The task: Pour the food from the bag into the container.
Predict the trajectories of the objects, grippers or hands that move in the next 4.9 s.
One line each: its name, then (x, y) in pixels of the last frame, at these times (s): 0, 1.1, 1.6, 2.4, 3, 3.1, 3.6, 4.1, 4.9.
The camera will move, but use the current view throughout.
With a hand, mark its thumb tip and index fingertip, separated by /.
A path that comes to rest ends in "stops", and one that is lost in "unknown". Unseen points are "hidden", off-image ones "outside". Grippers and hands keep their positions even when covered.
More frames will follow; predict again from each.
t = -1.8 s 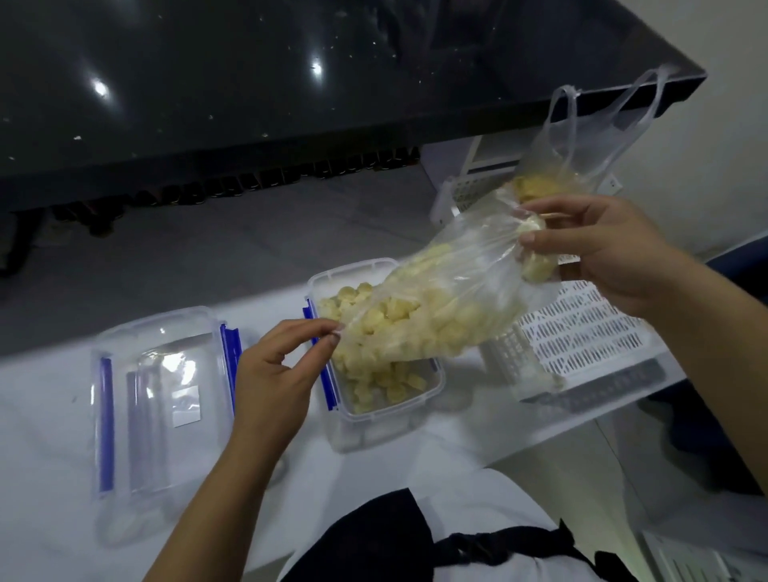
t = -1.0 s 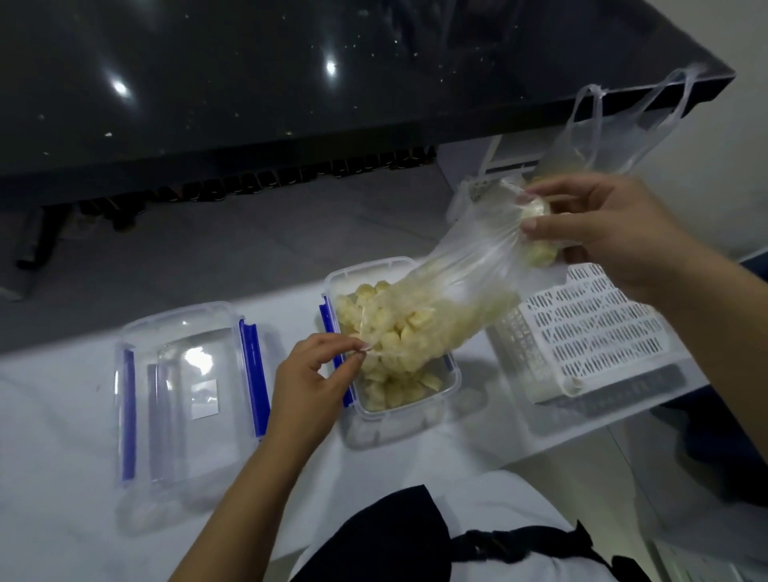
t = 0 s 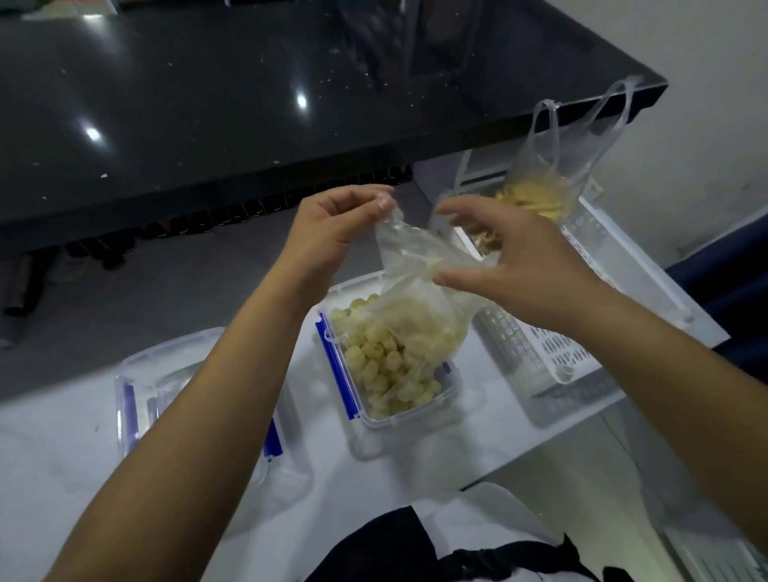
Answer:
clear plastic bag of pale round food pieces: (418, 294) (412, 284) (416, 265) (394, 248) (364, 232) (365, 235) (363, 191) (493, 267) (574, 328)
left hand: (387, 206)/(391, 205) (341, 208)/(354, 207) (389, 282)/(398, 269) (339, 262)/(337, 253) (309, 258)/(308, 251) (305, 257)/(304, 249) (294, 220)/(292, 208) (429, 275)/(423, 236) (583, 337)/(553, 297)
right hand: (431, 274)/(433, 209) (449, 304)/(447, 292) (464, 300)/(452, 299) (437, 305)/(437, 301) (411, 292)/(412, 289) (409, 290)/(411, 286) (428, 251)/(430, 249) (571, 289)/(571, 295) (585, 315)/(576, 278)

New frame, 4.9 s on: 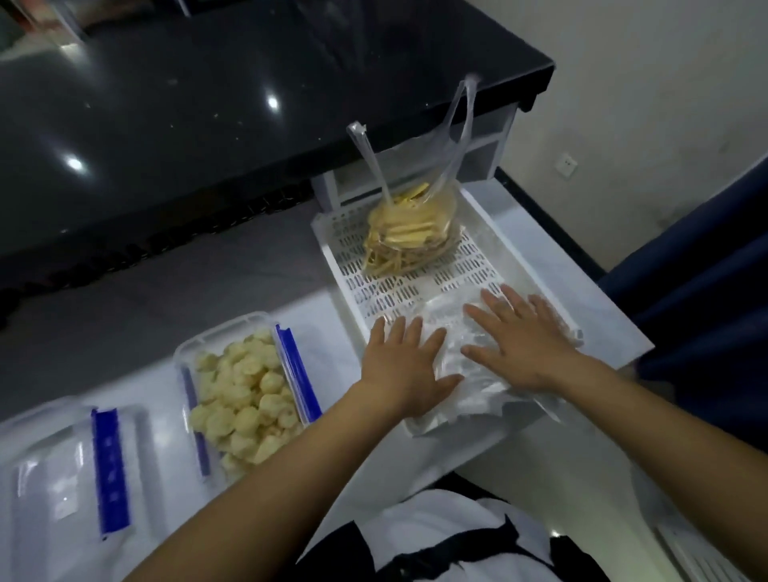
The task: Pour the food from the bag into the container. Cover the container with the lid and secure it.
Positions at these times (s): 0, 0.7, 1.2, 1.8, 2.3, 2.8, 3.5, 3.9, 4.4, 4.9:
clear plastic bag of pale round food pieces: (474, 350) (456, 321) stops
clear lid with blue rim: outside outside outside outside outside (13, 554) (233, 462) (239, 449) (127, 479) (110, 510)
left hand: (459, 371)/(440, 323) (210, 495)/(148, 456) outside outside outside outside/(87, 467) (150, 391)/(156, 376) (225, 362)/(220, 322) (168, 456)/(183, 392) (169, 456)/(175, 410)
right hand: (463, 345)/(465, 299) (275, 442)/(244, 382) (137, 573)/(133, 488) outside/(28, 561) outside (196, 486)/(218, 433) (341, 426)/(343, 386) (348, 415)/(348, 377) (157, 499)/(240, 345) (157, 530)/(226, 374)

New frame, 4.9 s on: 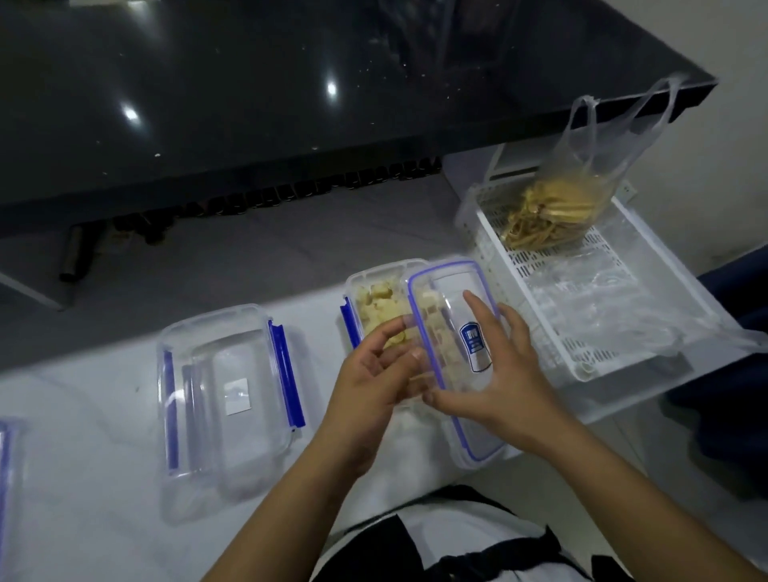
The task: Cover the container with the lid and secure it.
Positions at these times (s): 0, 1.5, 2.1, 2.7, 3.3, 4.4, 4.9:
clear lid with blue rim: (468, 358) (426, 413) (432, 436) (433, 439) (405, 388) (399, 396) (406, 357)
left hand: (422, 349)/(415, 315) (377, 412)/(350, 366) (383, 408)/(354, 365) (378, 410)/(351, 368) (380, 415)/(355, 369) (373, 418)/(352, 370) (371, 419)/(350, 370)
right hand: (426, 403)/(467, 290) (400, 452)/(431, 351) (406, 478)/(437, 378) (402, 476)/(436, 379) (364, 426)/(400, 335) (365, 438)/(393, 346) (363, 388)/(393, 319)

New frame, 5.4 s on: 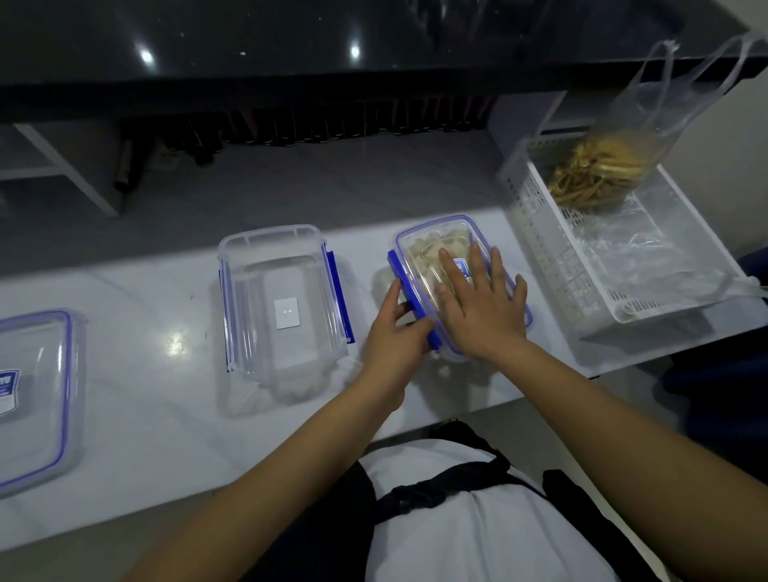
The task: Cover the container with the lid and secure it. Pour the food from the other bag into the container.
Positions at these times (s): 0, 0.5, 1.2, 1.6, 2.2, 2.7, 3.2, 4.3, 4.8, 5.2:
clear blue-latched container for round food pieces: (456, 290) (445, 291) (447, 302) (444, 298) (503, 267) stops
clear lid with blue rim: (460, 283) (449, 285) (448, 295) (446, 292) (507, 260) stops
clear plastic bag of yellow food sticks: (614, 150) (614, 150) (614, 150) (614, 150) (614, 150) (614, 150) (618, 154) (641, 115) (480, 258) (420, 271)
left hand: (432, 316)/(403, 272) (441, 307)/(409, 263) (419, 319)/(397, 266) (427, 316)/(402, 267) (494, 280)/(472, 237) (607, 137)/(628, 81) (690, 59)/(717, 16) outside outside (350, 9)/outside
right hand: (443, 285)/(447, 247) (447, 294)/(442, 255) (477, 295)/(486, 278) (458, 337)/(455, 297) (529, 305)/(518, 273) (716, 215)/(723, 171) (722, 75)/(723, 77) (701, 178)/(659, 178) unknown

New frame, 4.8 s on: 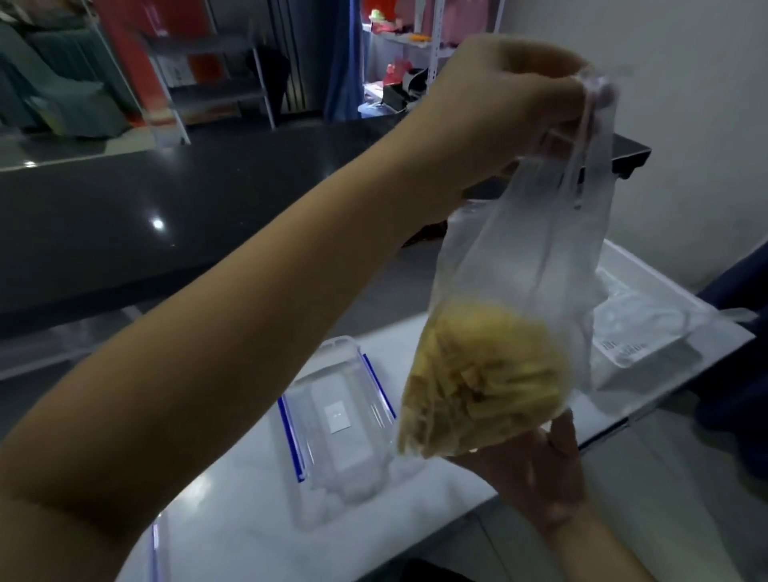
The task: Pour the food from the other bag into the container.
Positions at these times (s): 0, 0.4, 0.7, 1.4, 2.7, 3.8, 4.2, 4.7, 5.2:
clear plastic bag of yellow food sticks: (498, 336) (452, 355) (416, 364) (417, 377) (416, 364) (408, 355) (409, 350) (394, 358) (393, 364)
left hand: (574, 109)/(583, 120) (391, 217)/(406, 200) (334, 250)/(351, 223) (278, 379)/(297, 369) (297, 383)/(290, 367) (309, 392)/(304, 370) (294, 392)/(288, 373) (282, 385)/(271, 372) (283, 391)/(277, 378)

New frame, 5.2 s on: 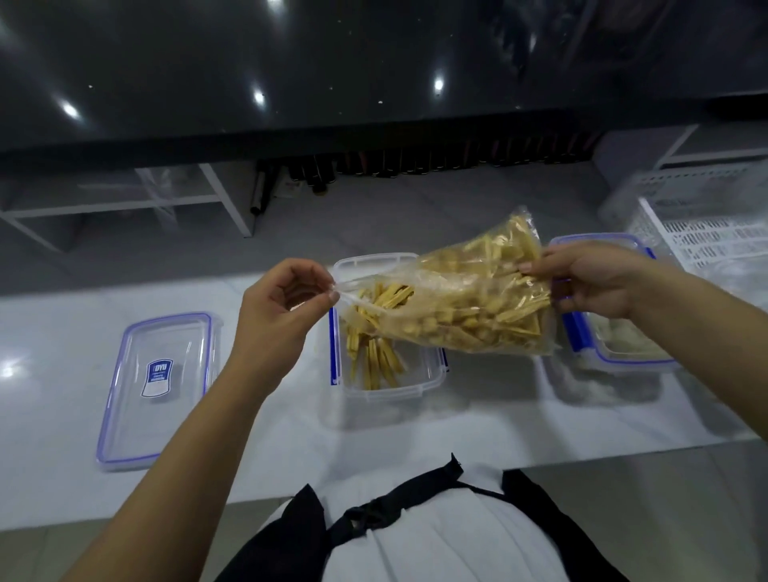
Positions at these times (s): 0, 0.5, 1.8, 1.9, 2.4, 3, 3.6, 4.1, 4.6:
clear plastic bag of yellow food sticks: (462, 298) (463, 296) (458, 260) (457, 266) (462, 265) (460, 266) (454, 247) (429, 244) (413, 240)
left hand: (337, 294)/(332, 278) (332, 294)/(325, 282) (351, 314)/(349, 294) (352, 323)/(357, 307) (349, 328)/(372, 324) (342, 314)/(348, 292) (324, 301)/(332, 296) (304, 307)/(307, 299) (279, 296)/(282, 284)
right hand: (518, 273)/(511, 269) (518, 268)/(510, 262) (520, 207)/(508, 209) (513, 215)/(505, 213) (511, 208)/(501, 203) (504, 203)/(495, 199) (489, 183)/(483, 176) (450, 175)/(443, 166) (438, 165)/(430, 159)

